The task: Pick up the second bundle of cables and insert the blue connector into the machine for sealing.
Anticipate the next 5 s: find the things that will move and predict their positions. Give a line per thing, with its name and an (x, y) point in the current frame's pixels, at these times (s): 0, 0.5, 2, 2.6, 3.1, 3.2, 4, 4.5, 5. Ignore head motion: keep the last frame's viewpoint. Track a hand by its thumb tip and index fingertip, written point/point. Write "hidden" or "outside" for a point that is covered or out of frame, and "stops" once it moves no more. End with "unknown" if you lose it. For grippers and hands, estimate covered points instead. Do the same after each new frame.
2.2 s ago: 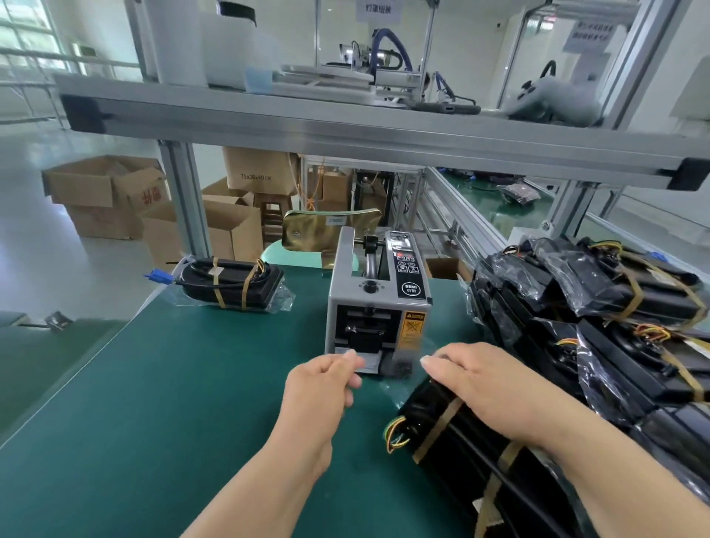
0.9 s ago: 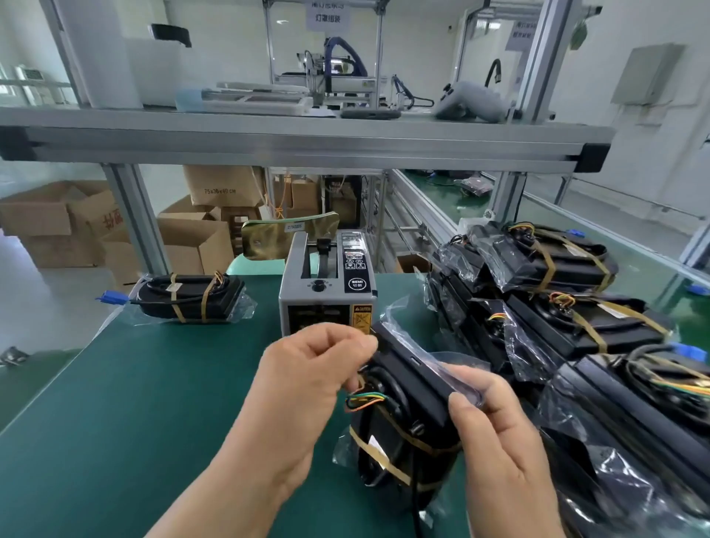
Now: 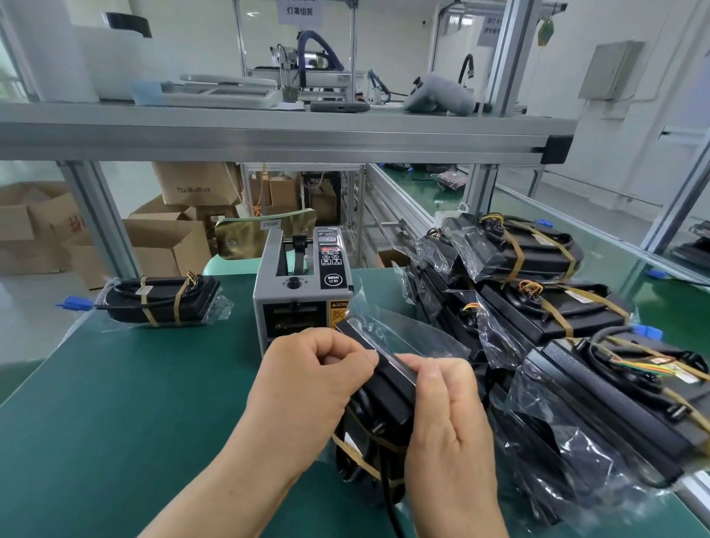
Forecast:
black lamp unit with bundled cable and blue connector: (379, 419) (374, 422) (329, 407) (364, 434) (361, 413) (361, 413) (378, 428) (380, 435) (383, 439)
left hand: (377, 346)/(372, 359) (384, 354)/(364, 361) (363, 428)/(347, 373) (373, 441)/(370, 388) (292, 325)/(298, 330) (294, 322)/(298, 328) (384, 397)/(380, 414) (395, 405)/(395, 421) (408, 410)/(403, 420)
right hand: (436, 362)/(399, 357) (424, 358)/(391, 366) (391, 411)/(421, 346) (378, 490)/(378, 424) (387, 485)/(401, 412) (384, 484)/(397, 412) (399, 454)/(404, 408) (422, 404)/(413, 412) (419, 401)/(414, 417)

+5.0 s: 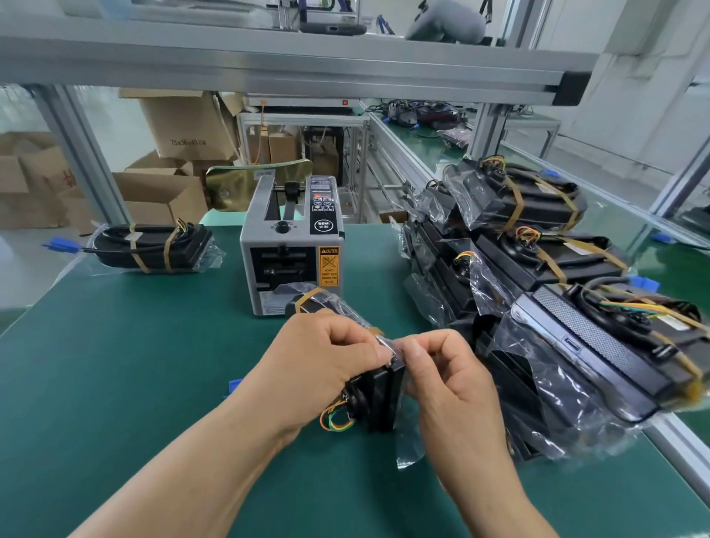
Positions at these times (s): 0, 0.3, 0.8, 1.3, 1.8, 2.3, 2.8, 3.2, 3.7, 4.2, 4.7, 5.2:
black lamp unit with bundled cable and blue connector: (364, 375) (362, 376) (360, 376) (361, 376) (358, 378) (334, 359) (344, 350) (350, 352) (354, 357) stops
left hand: (390, 349)/(384, 357) (389, 350)/(381, 357) (389, 351)/(368, 343) (395, 368)/(364, 335) (369, 344)/(358, 324) (281, 273)/(280, 279) (290, 268)/(284, 269) (316, 277)/(312, 286) (316, 290)/(309, 298) (323, 285)/(312, 301) (325, 289)/(318, 301) (325, 288)/(317, 299)
right hand: (401, 340)/(396, 355) (401, 344)/(394, 358) (400, 346)/(394, 356) (402, 344)/(396, 359) (362, 332)/(375, 308) (335, 330)/(336, 324) (344, 324)/(344, 321) (346, 322)/(353, 305) (328, 284)/(334, 292) (341, 285)/(347, 301) stops

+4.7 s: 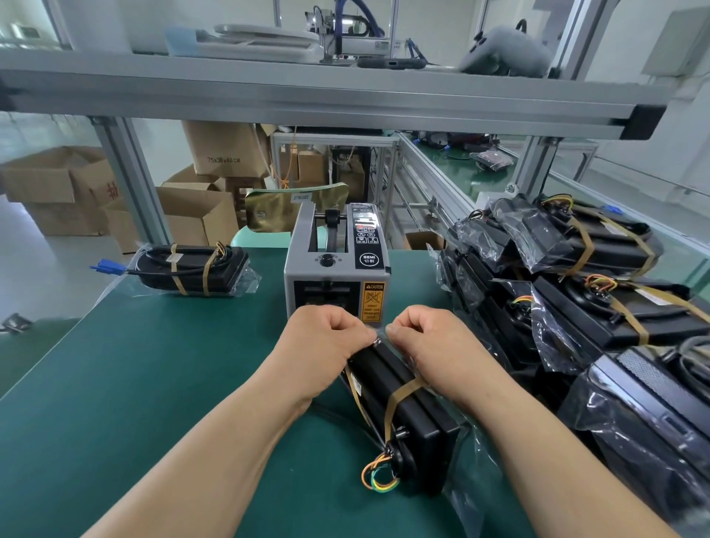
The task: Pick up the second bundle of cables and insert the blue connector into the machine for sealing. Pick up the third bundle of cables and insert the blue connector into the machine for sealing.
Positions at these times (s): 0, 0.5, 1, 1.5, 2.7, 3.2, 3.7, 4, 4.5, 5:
black lamp unit with bundled cable and blue connector: (402, 408) (401, 409) (401, 410) (400, 408) hidden hidden (169, 310) stops
black lamp unit with bundled cable and blue connector: (657, 405) (657, 405) (657, 405) (657, 405) (657, 405) (657, 405) (657, 405) (657, 405) (657, 405) outside
left hand: (371, 330)/(365, 344) (373, 330)/(364, 341) (370, 326)/(355, 329) (367, 332)/(350, 338) unknown

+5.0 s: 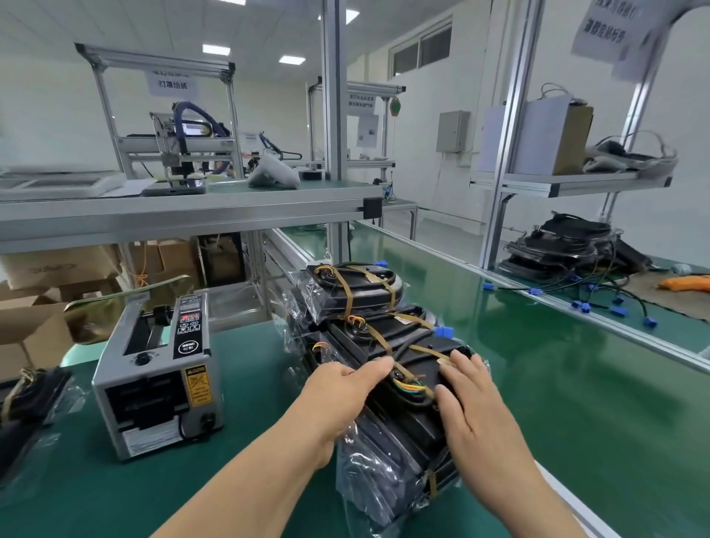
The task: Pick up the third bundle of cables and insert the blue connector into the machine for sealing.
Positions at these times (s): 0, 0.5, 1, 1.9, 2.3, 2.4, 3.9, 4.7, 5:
black lamp unit with bundled cable and blue connector: (408, 397) (286, 390) (142, 477) (144, 467) (144, 465) (148, 463) (175, 476) (212, 441) (206, 441)
right hand: (437, 381)/(428, 356) (308, 431)/(382, 318) (111, 531)/(142, 439) unknown

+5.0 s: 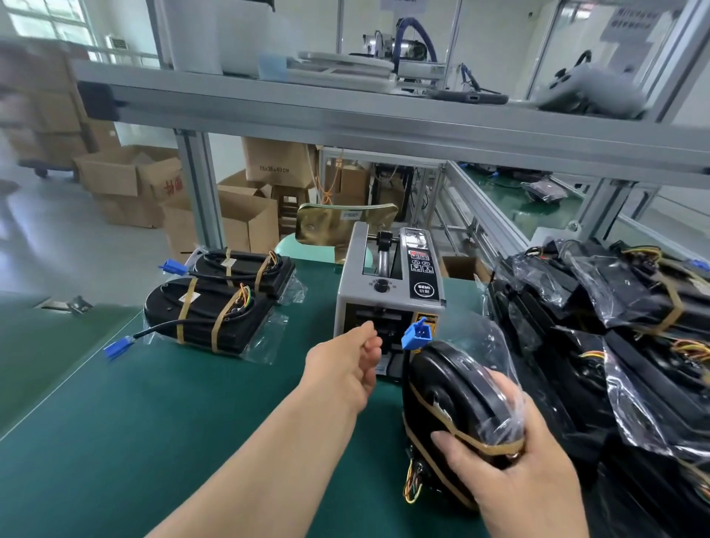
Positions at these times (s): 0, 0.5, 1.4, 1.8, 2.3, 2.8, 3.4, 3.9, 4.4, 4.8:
black lamp unit with bundled cable and blue connector: (459, 419) (455, 420) (453, 431) (451, 431) (451, 430) (451, 429) (463, 428) (422, 427) (422, 449) (434, 449)
left hand: (375, 326)/(375, 333) (374, 327)/(371, 329) (450, 365)/(437, 390) (443, 370)/(429, 390) (443, 369)/(431, 382) (439, 352)/(426, 363) (443, 411)/(412, 350) (406, 436)/(414, 366) (415, 469)/(432, 395) (424, 452)/(453, 463)
right hand: (421, 457)/(464, 386) (419, 461)/(451, 388) (418, 456)/(450, 388) (414, 457)/(448, 385) (415, 459)/(447, 385) (418, 458)/(444, 389) (423, 460)/(465, 385) (499, 473)/(481, 395) (496, 420)/(491, 415) (490, 478)/(468, 431)

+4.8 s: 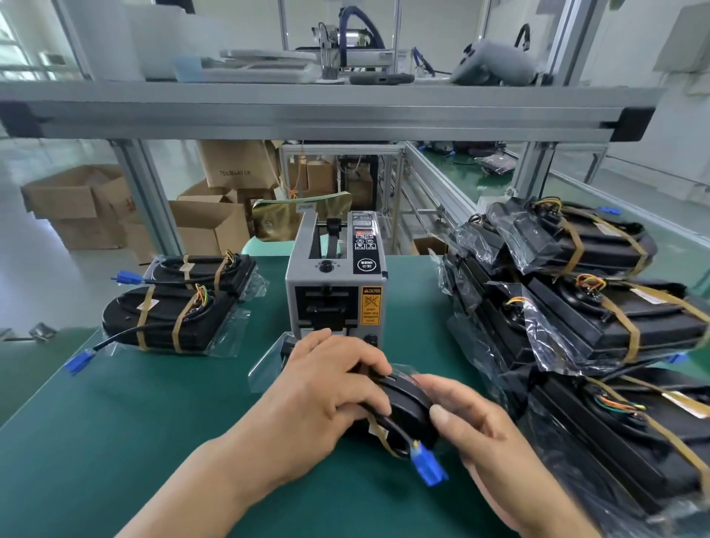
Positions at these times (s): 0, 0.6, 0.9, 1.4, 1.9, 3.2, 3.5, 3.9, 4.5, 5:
black lamp unit with bundled cable and blue connector: (377, 402) (378, 409) (392, 408) (392, 403) (370, 387) (377, 400) (376, 398) (370, 397) stops
left hand: (367, 406)/(390, 409) (313, 306)/(319, 312) (330, 308)/(330, 315) (322, 300)/(317, 302) (371, 379)/(376, 395) (391, 371)/(360, 378) (372, 351)/(353, 373) (372, 358)/(364, 369) (365, 365)/(368, 372) (359, 368)/(367, 372)
right hand: (428, 419)/(409, 383) (404, 479)/(412, 402) (412, 492)/(427, 412) (405, 491)/(425, 410) (375, 458)/(392, 392) (373, 459)/(392, 396) (374, 460)/(391, 396) (372, 389)/(374, 375) (397, 366)/(370, 368) (362, 373)/(363, 365)

